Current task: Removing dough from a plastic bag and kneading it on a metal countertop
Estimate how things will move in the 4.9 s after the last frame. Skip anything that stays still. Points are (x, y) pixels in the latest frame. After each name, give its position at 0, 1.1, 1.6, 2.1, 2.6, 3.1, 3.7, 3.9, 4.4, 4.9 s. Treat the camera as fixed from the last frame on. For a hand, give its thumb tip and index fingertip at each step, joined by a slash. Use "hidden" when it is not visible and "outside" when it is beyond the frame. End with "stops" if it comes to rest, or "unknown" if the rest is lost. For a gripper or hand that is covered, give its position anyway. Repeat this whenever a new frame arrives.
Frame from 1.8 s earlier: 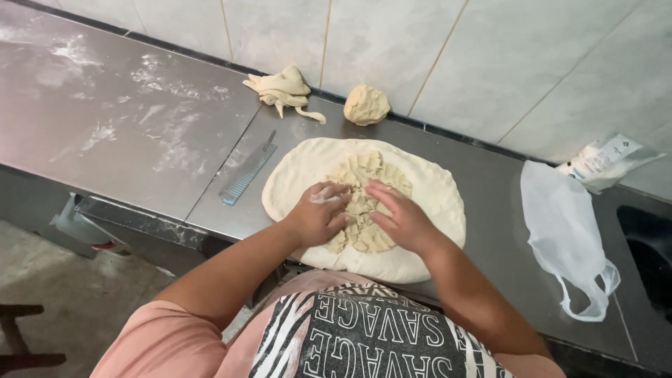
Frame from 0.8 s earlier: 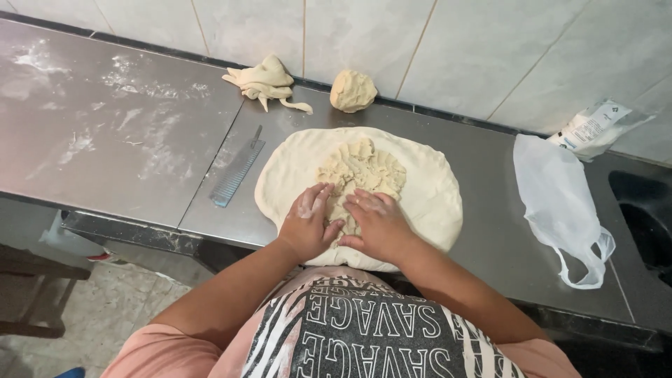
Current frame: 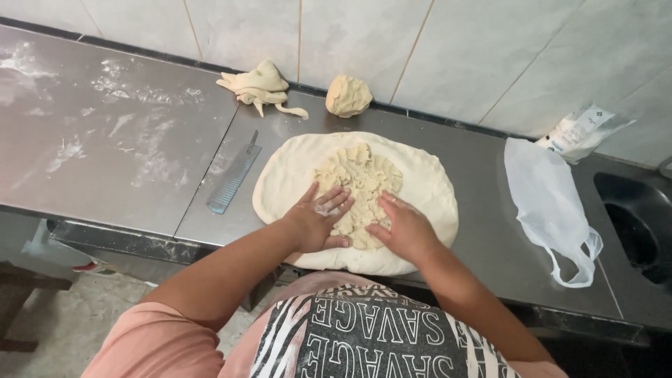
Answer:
left hand: (353, 242)/(352, 200) (346, 162)/(345, 163) (373, 180)/(353, 164) (336, 145)/(333, 130) (347, 156)/(339, 138) (353, 139)/(328, 106) (343, 153)/(342, 137) (349, 193)/(340, 165) (337, 194)/(333, 179) (348, 209)/(339, 178)
right hand: (366, 228)/(380, 199) (393, 199)/(389, 182) (364, 149)/(365, 128) (357, 157)/(359, 145) (358, 146)/(365, 133) (371, 137)/(370, 133) (392, 143)/(376, 145) (379, 165)/(370, 150) (334, 190)/(348, 171) (344, 194)/(347, 171)

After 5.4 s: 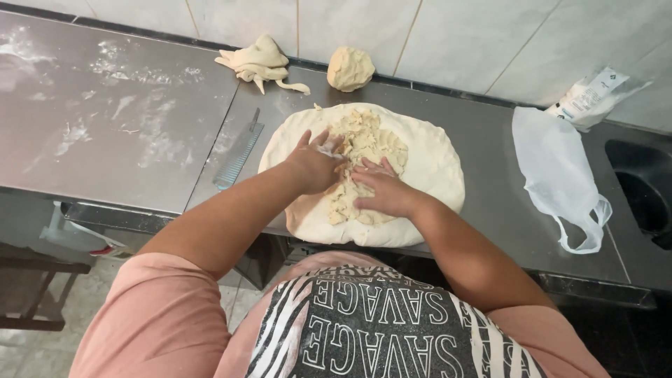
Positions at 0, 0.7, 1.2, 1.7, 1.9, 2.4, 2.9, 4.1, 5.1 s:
left hand: (343, 178)/(347, 161) (357, 207)/(358, 176) (357, 227)/(352, 187) (377, 245)/(375, 197) (379, 246)/(371, 192) (379, 235)/(375, 185) (380, 236)/(376, 193) stops
right hand: (349, 204)/(354, 171) (334, 241)/(333, 203) (352, 257)/(360, 213) (384, 183)/(387, 158) (369, 188)/(377, 166) (392, 213)/(389, 198) (367, 162)/(373, 167) (352, 149)/(360, 155) (357, 119)/(357, 124)

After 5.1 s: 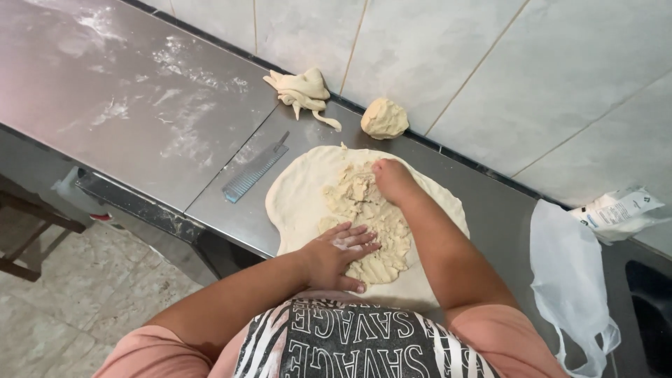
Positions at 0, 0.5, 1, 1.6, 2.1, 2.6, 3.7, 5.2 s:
yellowish crumbly filling: (368, 218) (368, 214) (370, 219) (370, 232) (371, 229) (376, 224) (373, 230) (405, 222)
left hand: (365, 294)/(378, 246) (367, 252)/(373, 210) (374, 243)/(364, 196) (375, 241)/(361, 204) (368, 247)/(357, 207) (359, 239)/(358, 200) (362, 236)/(359, 206) (306, 201)/(293, 197)
right hand: (378, 168)/(376, 172) (394, 168)/(396, 171) (377, 170)/(375, 167) (344, 178)/(348, 173) (374, 165)/(372, 162) (361, 225)/(374, 211) (342, 299)/(376, 260) (369, 179)/(371, 171)

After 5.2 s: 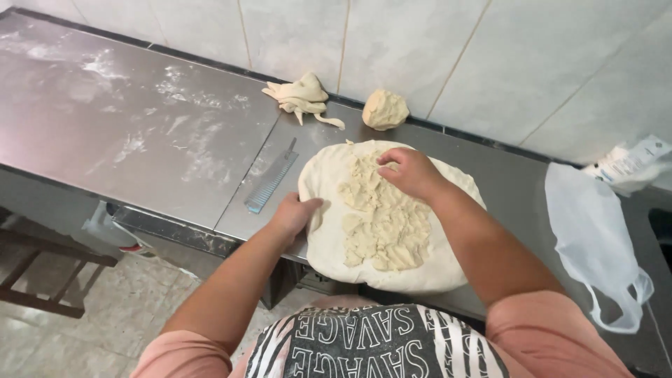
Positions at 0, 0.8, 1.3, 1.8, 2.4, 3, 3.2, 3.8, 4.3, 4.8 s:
large white dough sheet: (388, 217) (387, 211) (399, 213) (407, 210) (405, 214) (411, 217) (411, 220) (416, 210) (407, 205) (400, 210)
left hand: (324, 200)/(310, 198) (351, 204)/(334, 184) (387, 222)/(383, 181) (404, 258)/(404, 213) (333, 275)/(324, 261) (379, 259)/(382, 248) (379, 261)/(382, 248) (492, 296)/(488, 266) (481, 262)/(478, 250) (414, 245)/(422, 228)
right hand: (380, 169)/(380, 162) (364, 142)/(353, 141) (403, 157)/(398, 148) (358, 159)/(378, 145) (364, 210)/(366, 197) (470, 280)/(471, 272) (488, 292)/(488, 285) (484, 192)/(496, 191) (462, 181)/(468, 180) (434, 124)/(426, 129)

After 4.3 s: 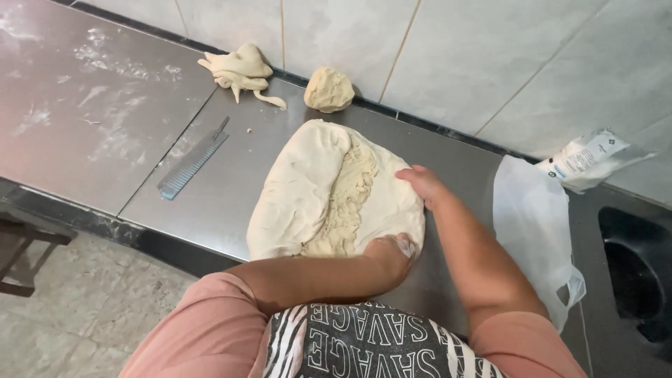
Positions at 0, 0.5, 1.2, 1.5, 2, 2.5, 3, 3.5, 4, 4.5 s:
large white dough sheet: (336, 196) (310, 203) (303, 201) (300, 201) (299, 200) (297, 196) (301, 199) (305, 195) (302, 202) (299, 212)
left hand: (403, 260)/(405, 247) (305, 244)/(319, 226) (309, 271)/(322, 233) (306, 272)/(322, 234) (300, 286)/(319, 235) (281, 273)/(300, 241) (280, 230)/(283, 229) (272, 272)/(263, 270) (298, 229)/(298, 225) (305, 200)/(309, 197)
right hand: (394, 173)/(407, 172) (361, 110)/(355, 114) (316, 143)/(321, 147) (313, 136)/(329, 137) (292, 180)/(300, 189) (293, 210)/(302, 220) (288, 234)/(294, 236) (278, 270)/(280, 274) (300, 221)/(306, 223) (318, 194)/(322, 191)

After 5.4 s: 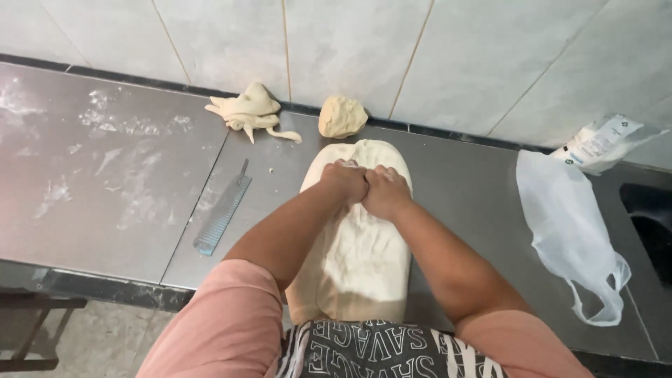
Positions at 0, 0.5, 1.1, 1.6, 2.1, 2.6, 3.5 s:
left hand: (365, 173)/(365, 174) (368, 175)/(362, 173) (360, 162)/(357, 140) (358, 161)/(352, 141) (371, 224)/(364, 189) (374, 226)/(362, 196) (351, 295)/(359, 244)
right hand: (361, 186)/(366, 178) (375, 137)/(376, 137) (357, 156)/(358, 143) (357, 214)/(373, 185) (373, 220)/(375, 186) (363, 267)/(382, 225) (389, 284)/(411, 244)

